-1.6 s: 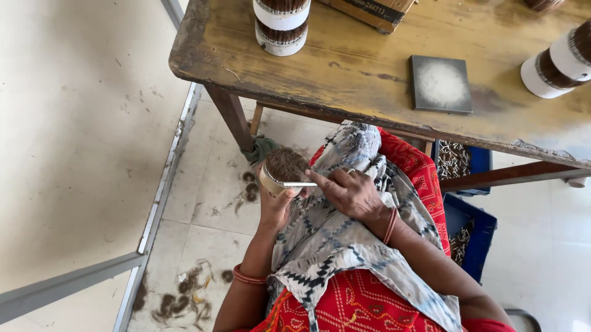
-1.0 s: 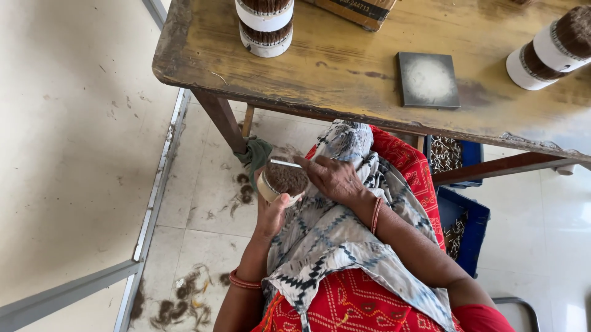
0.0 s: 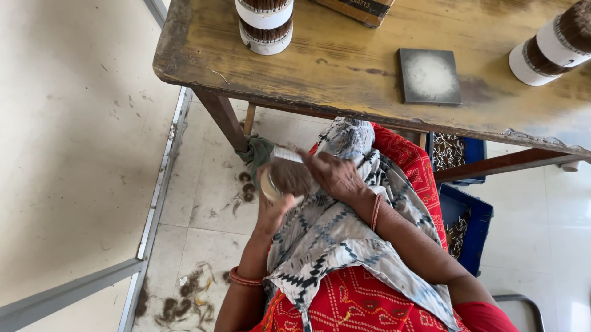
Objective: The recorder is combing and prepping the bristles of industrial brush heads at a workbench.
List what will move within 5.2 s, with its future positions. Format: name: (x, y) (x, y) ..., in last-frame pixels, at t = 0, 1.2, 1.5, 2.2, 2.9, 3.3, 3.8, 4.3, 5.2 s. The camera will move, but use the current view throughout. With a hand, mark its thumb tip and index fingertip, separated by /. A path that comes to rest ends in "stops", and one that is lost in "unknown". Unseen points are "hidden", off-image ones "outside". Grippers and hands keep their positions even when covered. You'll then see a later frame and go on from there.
metal comb: (288, 155) (326, 124) (301, 183) (329, 124) (293, 176) (290, 164) (322, 148) (401, 148) (415, 147)
brown bristle brush head with beige ring: (285, 182) (322, 207) (275, 170) (325, 213) (283, 178) (285, 178) (349, 182) (434, 65) (460, 62)
left hand: (291, 198)/(276, 161) (321, 231)/(309, 179) (279, 190)/(268, 156) (326, 236)/(313, 183) (284, 194)/(270, 160) (287, 190)/(278, 162) (349, 205)/(327, 155) (445, 88)/(417, 35) (466, 95)/(459, 33)
right hand: (315, 155)/(304, 137) (337, 146)/(332, 125) (324, 180)/(310, 162) (330, 147)/(326, 125) (314, 179)/(301, 162) (310, 175)/(299, 156) (342, 171)/(341, 152) (396, 168)/(390, 164) (409, 166)/(400, 155)

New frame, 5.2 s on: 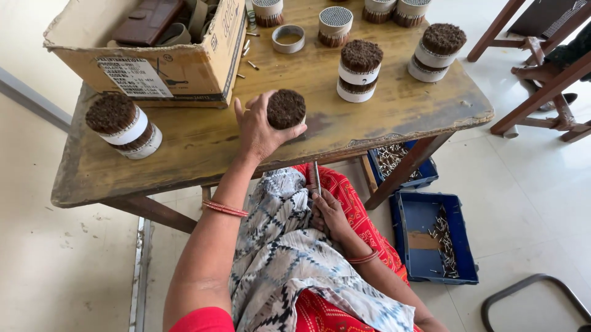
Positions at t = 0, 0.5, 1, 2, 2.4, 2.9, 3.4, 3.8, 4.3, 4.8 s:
metal comb: (315, 178) (316, 177) (317, 175) (317, 185) (317, 189) (320, 182) (317, 185) (318, 182) (271, 204) (216, 204)
brown bristle brush head with beige ring: (286, 110) (281, 114) (281, 115) (296, 182) (316, 138) (375, 35) (372, 48) (401, 30) (401, 30) hidden
brown bristle brush head with marked white ring: (360, 62) (360, 62) (360, 62) (360, 62) (360, 62) (360, 62) (370, 77) (388, 55) stops
brown bristle brush head with white ring: (356, 89) (356, 89) (356, 89) (356, 89) (356, 89) (356, 89) (367, 94) (382, 74) stops
left hand: (305, 129)/(276, 92) (301, 132)/(262, 92) (298, 126)/(270, 104) (255, 168)/(304, 166) (322, 151)/(311, 125) (386, 56)/outside (369, 104)/(359, 52) (382, 95)/(378, 34) (242, 210)/(243, 212) (172, 237)/(142, 226)
right hand: (316, 196)/(307, 189) (317, 196)/(309, 190) (316, 192)/(308, 186) (313, 201)/(312, 200) (316, 194)/(312, 195) (320, 190)/(311, 187) (316, 190)/(308, 187) (319, 189)/(310, 185) (289, 200)/(289, 221) (234, 207)/(243, 223)

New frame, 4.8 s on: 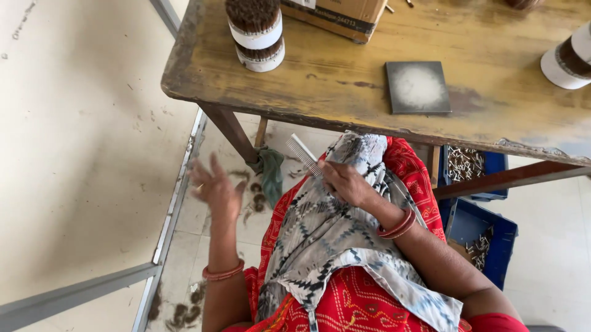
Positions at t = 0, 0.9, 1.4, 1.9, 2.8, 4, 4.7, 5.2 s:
metal comb: (304, 153) (308, 151) (274, 170) (265, 179) (268, 180) (272, 173) (292, 145) (268, 175)
brown bristle brush head with white ring: (254, 20) (255, 157) (249, 175) (258, 176) (255, 173) (259, 175) (266, 177) (257, 176)
left hand: (249, 169)/(227, 149) (275, 178)/(242, 140) (254, 184)/(237, 165) (264, 187)/(249, 165) (262, 183)/(241, 163) (267, 189)/(252, 163) (271, 199)/(259, 166) (264, 190)/(250, 165)
right hand: (324, 164)/(323, 182) (316, 176)/(313, 158) (298, 184)/(282, 162) (291, 187)/(275, 167) (293, 183)/(274, 167) (292, 180)/(279, 161) (307, 160)/(300, 142) (289, 182)/(274, 164)

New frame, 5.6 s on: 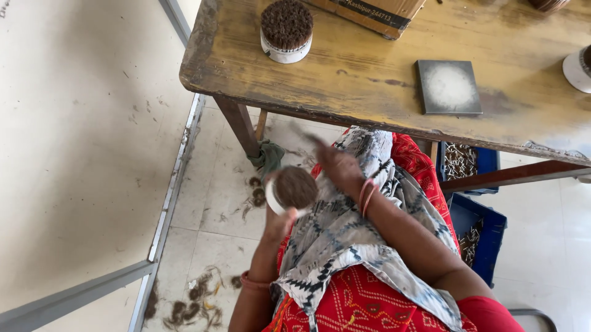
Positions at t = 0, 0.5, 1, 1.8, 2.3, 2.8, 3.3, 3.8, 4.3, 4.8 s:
metal comb: (303, 135) (291, 182) (313, 132) (293, 168) (311, 166) (291, 172) (318, 150) (296, 177) (293, 166) (301, 187)
brown bristle brush head with white ring: (292, 191) (275, 173) (306, 198) (285, 177) (278, 170) (281, 175) (289, 171) (283, 174) (287, 180) (280, 172)
left hand: (303, 209)/(289, 173) (280, 188)/(262, 160) (316, 215)/(301, 175) (291, 190)/(272, 163) (286, 186)/(279, 161) (290, 191)/(269, 162) (298, 187)/(283, 154) (287, 189)/(275, 160) (290, 192)/(280, 163) (286, 189)/(267, 158)
right hand: (319, 149)/(312, 127) (314, 183)/(300, 167) (327, 150)/(321, 131) (311, 177)/(300, 156) (327, 175)/(320, 153) (310, 181)/(298, 160) (335, 161)/(330, 140) (312, 181)/(301, 158) (308, 175)/(301, 153) (322, 183)/(312, 160)

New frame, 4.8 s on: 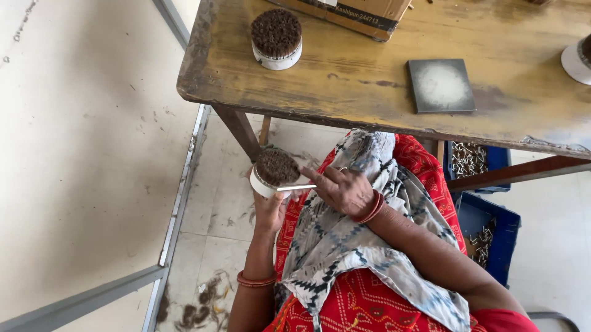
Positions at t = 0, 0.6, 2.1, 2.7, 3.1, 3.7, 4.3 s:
metal comb: (296, 187) (302, 151) hidden (383, 154) (345, 162) (285, 180) (282, 173)
brown bristle brush head with white ring: (275, 173) (291, 190) (568, 90) stops
brown bristle brush head with white ring: (276, 39) (276, 39) (276, 39) (275, 26) (304, 173) (275, 170) (273, 179)
left hand: (281, 190)/(263, 160) (312, 212)/(291, 172) (547, 91)/(543, 27) (299, 52)/(244, 9) (322, 199)/(294, 159) (279, 187)/(262, 165) (282, 190)/(260, 170)
right hand: (317, 183)/(306, 160) (321, 160)/(312, 140) (390, 172)/(387, 162) (384, 175)/(377, 166) (360, 186)/(357, 162) (315, 184)/(297, 165) (301, 182)/(290, 163)

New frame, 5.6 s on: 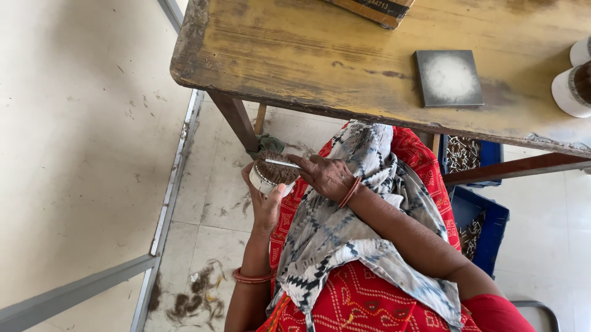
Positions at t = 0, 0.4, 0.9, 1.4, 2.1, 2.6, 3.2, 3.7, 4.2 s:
metal comb: (283, 163) (313, 143) (294, 175) (287, 159) (295, 164) (297, 156) (292, 190) (291, 163) (311, 168)
brown bristle brush head with white ring: (273, 173) (266, 163) (277, 174) (283, 182) (255, 168) (210, 183) (279, 177) (284, 176) (275, 167)
left hand: (283, 185)/(259, 162) (281, 181)/(254, 156) (289, 187)/(268, 158) (297, 201)/(279, 167) (234, 177)/(266, 155) (201, 192)/(188, 173) (279, 189)/(269, 160) (292, 189)/(276, 161) (285, 185)/(267, 158)
right hand: (300, 174)/(289, 153) (325, 161)/(322, 143) (310, 180)/(301, 155) (312, 160)/(301, 139) (308, 169)/(320, 187) (315, 178)/(311, 160) (323, 190)/(304, 172) (312, 173)/(302, 152) (330, 176)/(319, 158)

